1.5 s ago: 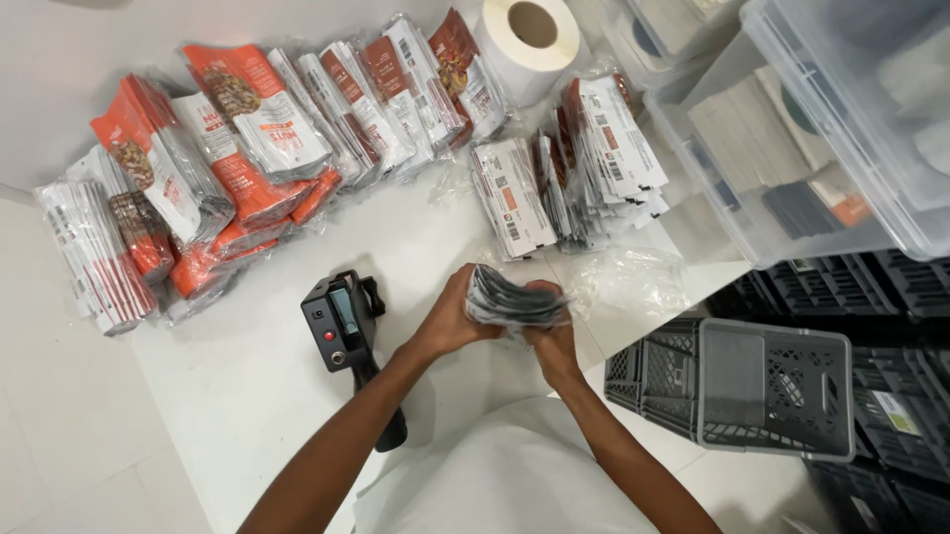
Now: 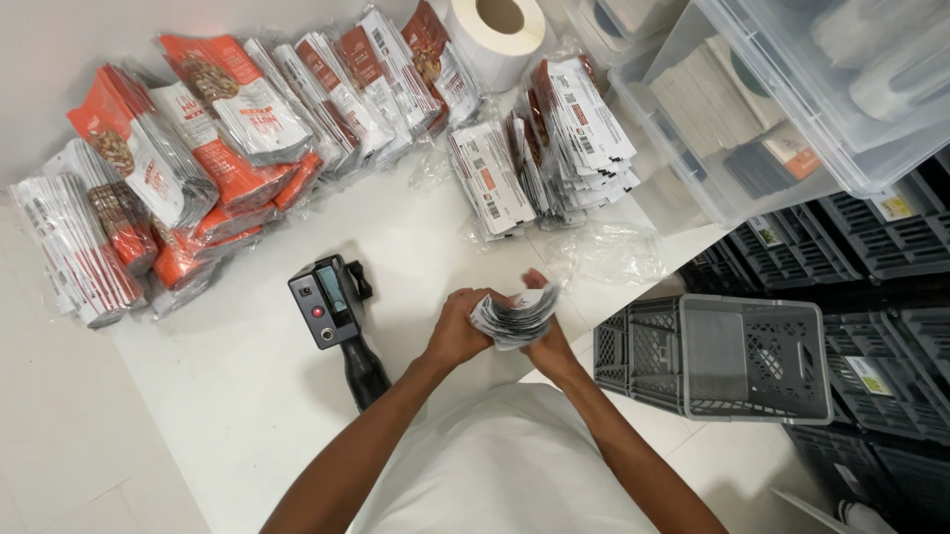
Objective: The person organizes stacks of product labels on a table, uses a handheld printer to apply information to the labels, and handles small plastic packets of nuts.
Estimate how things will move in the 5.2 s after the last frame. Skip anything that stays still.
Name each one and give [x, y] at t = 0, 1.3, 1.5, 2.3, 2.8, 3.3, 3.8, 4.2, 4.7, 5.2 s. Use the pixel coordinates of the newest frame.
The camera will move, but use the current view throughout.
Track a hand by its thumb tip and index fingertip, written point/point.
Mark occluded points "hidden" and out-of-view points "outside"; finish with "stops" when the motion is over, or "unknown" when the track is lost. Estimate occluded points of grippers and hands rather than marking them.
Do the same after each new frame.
stack of brown and white nut pouches: [515, 316] [518, 324] [535, 306] [608, 310] [588, 316] [580, 324] [549, 310] [526, 316] [519, 321] [512, 315]
clear plastic bag: [609, 255] [609, 255] [609, 255] [609, 255] [609, 255] [578, 248] [538, 238] [508, 235] [495, 232] [472, 225]
left hand: [506, 335]/[509, 307] [517, 354]/[485, 323] [538, 374]/[520, 353] [558, 291]/[574, 281] [564, 271]/[549, 249] [549, 275]/[543, 275] [522, 244]/[516, 244] [495, 238]/[500, 236] [480, 234]/[491, 241] [472, 239]/[448, 253]
right hand: [534, 323]/[525, 290] [517, 287]/[511, 287] [498, 310]/[529, 292] [598, 289]/[616, 282] [575, 299]/[590, 286] [566, 307]/[577, 298] [521, 304]/[530, 280] [497, 316]/[507, 284] [489, 331]/[493, 292] [486, 317]/[498, 243]

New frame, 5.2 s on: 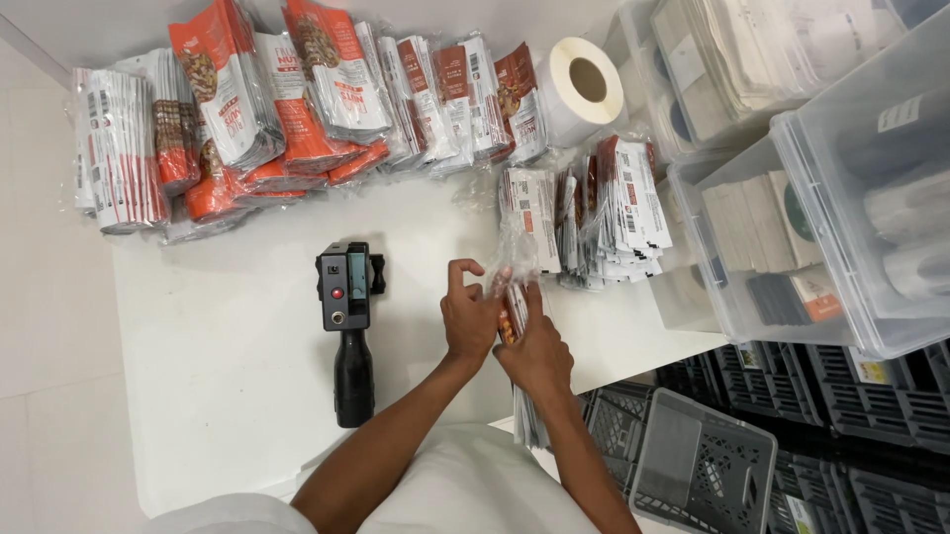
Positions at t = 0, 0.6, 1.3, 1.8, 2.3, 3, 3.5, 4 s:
stack of brown and white nut pouches: [522, 356] [531, 333] [552, 219] stops
stack of white-backed nut pouches: [454, 104] [454, 104] [455, 98] [488, 104] [486, 274] [472, 386] [493, 394] [506, 368]
clear plastic wrapper: hidden hidden [455, 106] [492, 115] [486, 274] [472, 382] [470, 388] [535, 389]
left hand: [509, 272]/[481, 277] [515, 275]/[504, 262] [488, 296]/[485, 303] [465, 254]/[467, 256] [542, 298]/[521, 281] [485, 380]/[478, 380] [456, 374]/[425, 400] [428, 328]/[469, 361]
right hand: [501, 351]/[531, 283] [524, 337]/[541, 300] [466, 133]/[477, 127] [508, 102]/[505, 83] [495, 349]/[530, 253] [515, 436]/[486, 354] [550, 432]/[514, 369] [548, 430]/[528, 360]

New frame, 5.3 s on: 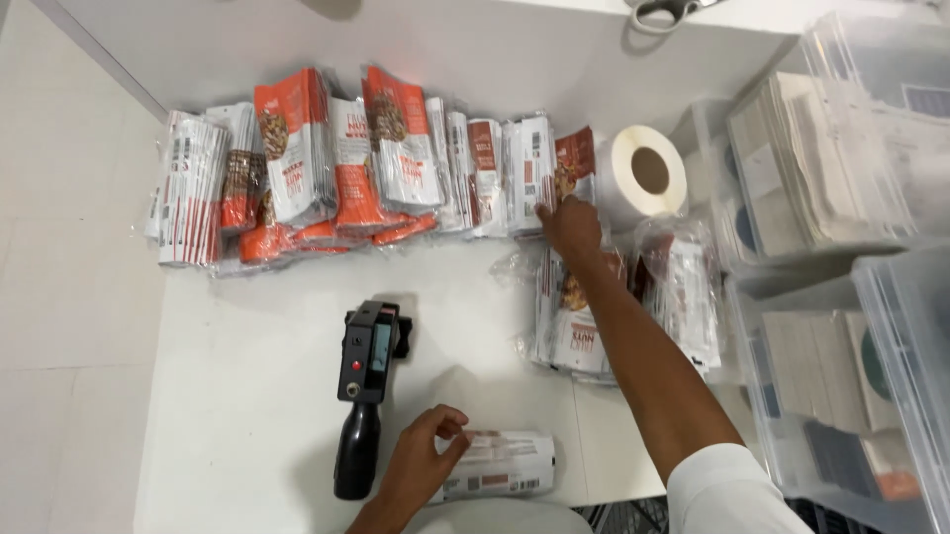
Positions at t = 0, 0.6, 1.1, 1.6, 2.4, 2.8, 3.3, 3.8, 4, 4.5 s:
black handheld printer: [368, 374] [368, 374] [368, 374] [368, 374] [368, 374] [368, 374] [368, 374] [382, 367] [452, 399] [577, 497]
stack of white-backed nut pouches: [530, 175] [537, 286] [480, 463] [462, 474] [480, 419] [467, 434] outside [241, 530] [259, 513] [251, 519]
clear plastic wrapper: [530, 175] [538, 284] [482, 453] [464, 459] [458, 488] [460, 472] [674, 335] stops
left hand: [466, 436]/[465, 427] [513, 311]/[522, 319] [480, 496]/[478, 427] [459, 482]/[458, 483] [421, 516]/outside [430, 444]/[422, 418] outside outside/[192, 514] [246, 509]/[182, 469] [457, 488]/[477, 419]
right hand: [536, 206]/[563, 213] [569, 322]/[564, 337] [522, 504]/[488, 431] [497, 524]/[473, 449] [504, 502]/[514, 429] [539, 474]/[538, 397] [537, 356]/[572, 339] [368, 406]/[377, 395] [433, 436]/[438, 413] [550, 522]/[554, 502]

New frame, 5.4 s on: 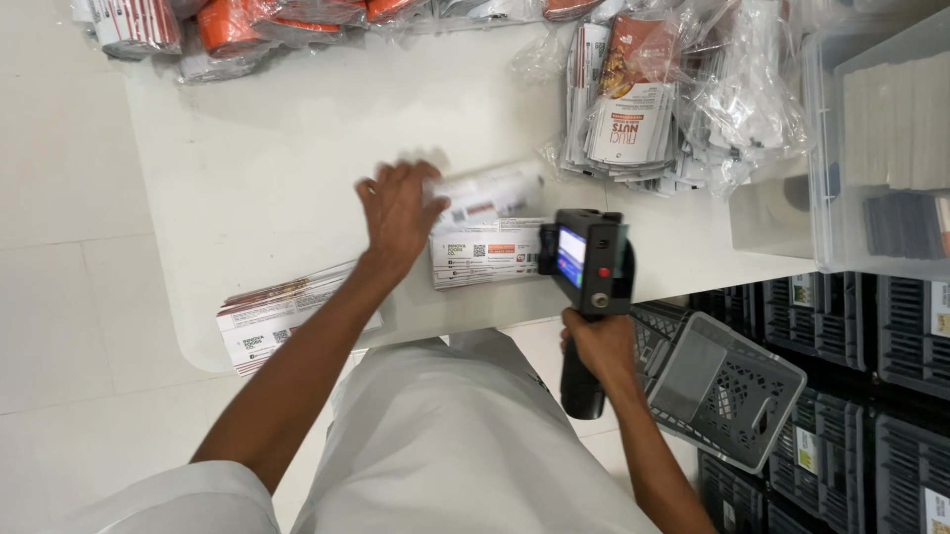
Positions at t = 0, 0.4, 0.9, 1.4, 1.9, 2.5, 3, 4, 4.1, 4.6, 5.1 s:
black handheld printer: [591, 282] [577, 280] [569, 279] [558, 283] [546, 287] [575, 283] [559, 283] [532, 287] [558, 283] [601, 289] [571, 284]
single flat nut pouch: [487, 197] [426, 141] [426, 141] [426, 141] [426, 141] [426, 141] hidden hidden hidden hidden hidden
single flat nut pouch: hidden [493, 248] [439, 178] hidden hidden hidden hidden hidden hidden hidden hidden
single flat nut pouch: hidden hidden [492, 248] [428, 173] hidden hidden hidden hidden hidden hidden hidden
single flat nut pouch: hidden hidden hidden [490, 251] [437, 184] hidden hidden hidden hidden hidden hidden
single flat nut pouch: hidden hidden hidden hidden [487, 250] [451, 200] hidden hidden hidden hidden hidden
single flat nut pouch: hidden hidden hidden hidden hidden [498, 249] [443, 177] hidden hidden hidden hidden
single flat nut pouch: hidden hidden hidden hidden hidden hidden hidden [484, 255] [495, 251] [500, 224] [440, 179]
left hand: [443, 204]/[437, 182] [467, 249]/[462, 240] [463, 253]/[461, 245] [461, 260]/[460, 249] [456, 257]/[457, 247] [466, 265]/[464, 258] [462, 263]/[459, 251] [460, 263]/[458, 242] [461, 262]/[460, 249] [449, 245]/[452, 230] [460, 257]/[461, 246]
right hand: [564, 318]/[563, 333] [559, 314]/[558, 328] [556, 312]/[559, 324] [546, 317]/[551, 326] [539, 317]/[542, 329] [566, 316]/[565, 327] [553, 316]/[556, 328] [534, 324]/[535, 331] [553, 318]/[557, 325] [581, 316]/[579, 322] [566, 314]/[566, 328]

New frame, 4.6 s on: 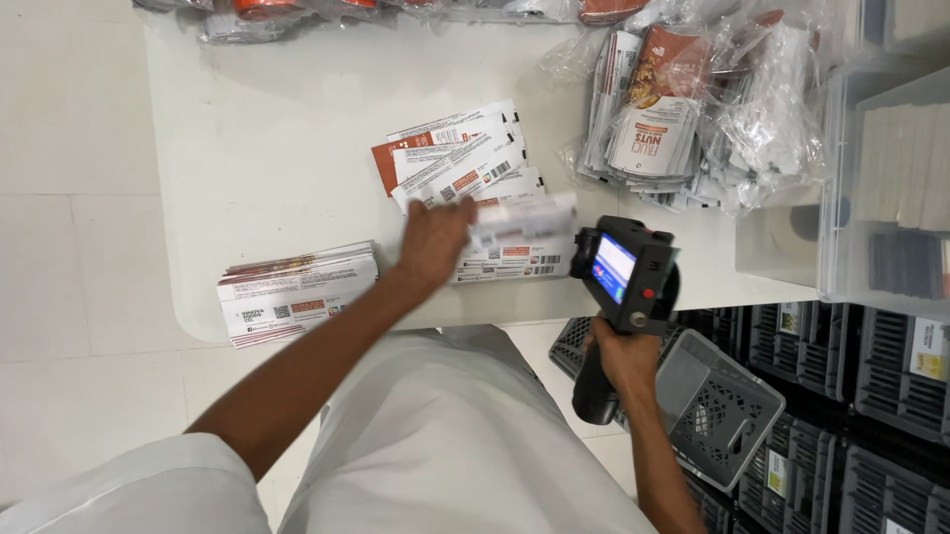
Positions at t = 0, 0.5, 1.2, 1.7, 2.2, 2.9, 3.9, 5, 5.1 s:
black handheld printer: [625, 294] [594, 284] [577, 294] [607, 293] [615, 292] [618, 291] [614, 301] [550, 291] [561, 292]
single flat nut pouch: [514, 221] [459, 169] hidden hidden hidden hidden hidden hidden hidden
single flat nut pouch: hidden hidden [501, 248] [506, 216] [464, 169] hidden hidden hidden hidden
left hand: [461, 236]/[467, 221] [470, 250]/[472, 239] [463, 261]/[468, 247] [458, 227]/[457, 217] [474, 248]/[472, 237] [472, 232]/[471, 228] [473, 256]/[472, 235] stops
right hand: [589, 320]/[585, 326] [573, 316]/[571, 331] [554, 331]/[556, 339] [578, 326]/[579, 332] [585, 325]/[582, 334] [580, 322]/[585, 327] [579, 336]/[578, 340] [534, 328]/[535, 334] [538, 326]/[541, 332]

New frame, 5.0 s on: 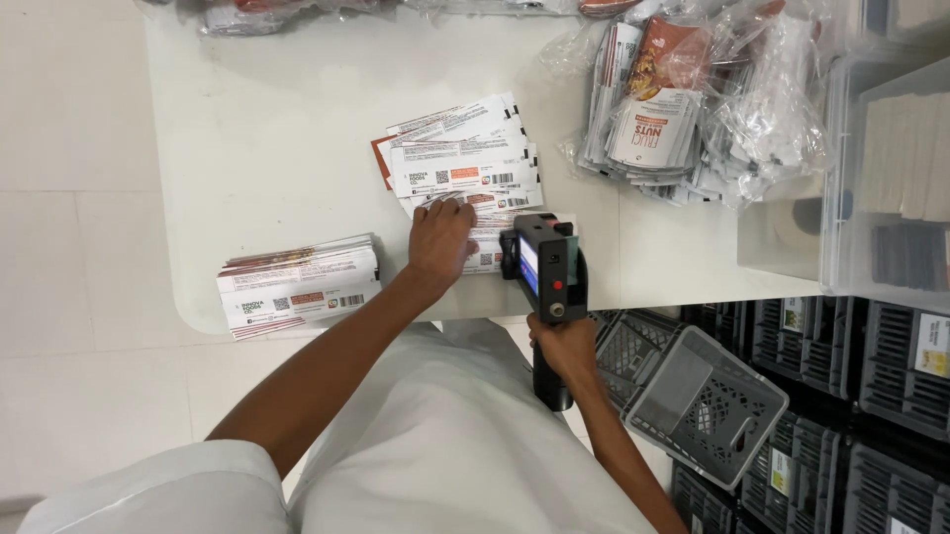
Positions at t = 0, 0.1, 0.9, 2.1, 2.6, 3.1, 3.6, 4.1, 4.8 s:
black handheld printer: [549, 285] [560, 286] [610, 288] [597, 285] [616, 284] [607, 276] [578, 276] [561, 275] [584, 277]
single flat nut pouch: hidden hidden hidden [481, 173] [463, 156] hidden hidden hidden hidden
single flat nut pouch: hidden hidden hidden hidden [507, 218] [458, 167] hidden hidden hidden
left hand: [471, 247]/[468, 228] [471, 246]/[469, 229] [465, 250]/[469, 238] [433, 202]/[430, 176] [456, 226]/[456, 218] [470, 247]/[470, 236] [465, 249]/[466, 237] [463, 246]/[464, 225] [464, 250]/[466, 233]
right hand: [532, 322]/[534, 328] [537, 320]/[540, 327] [578, 318]/[578, 323] [561, 323]/[560, 333] [574, 316]/[572, 326] [575, 307]/[576, 315] [552, 313]/[555, 321] [542, 309]/[544, 323] [564, 311]/[565, 318]

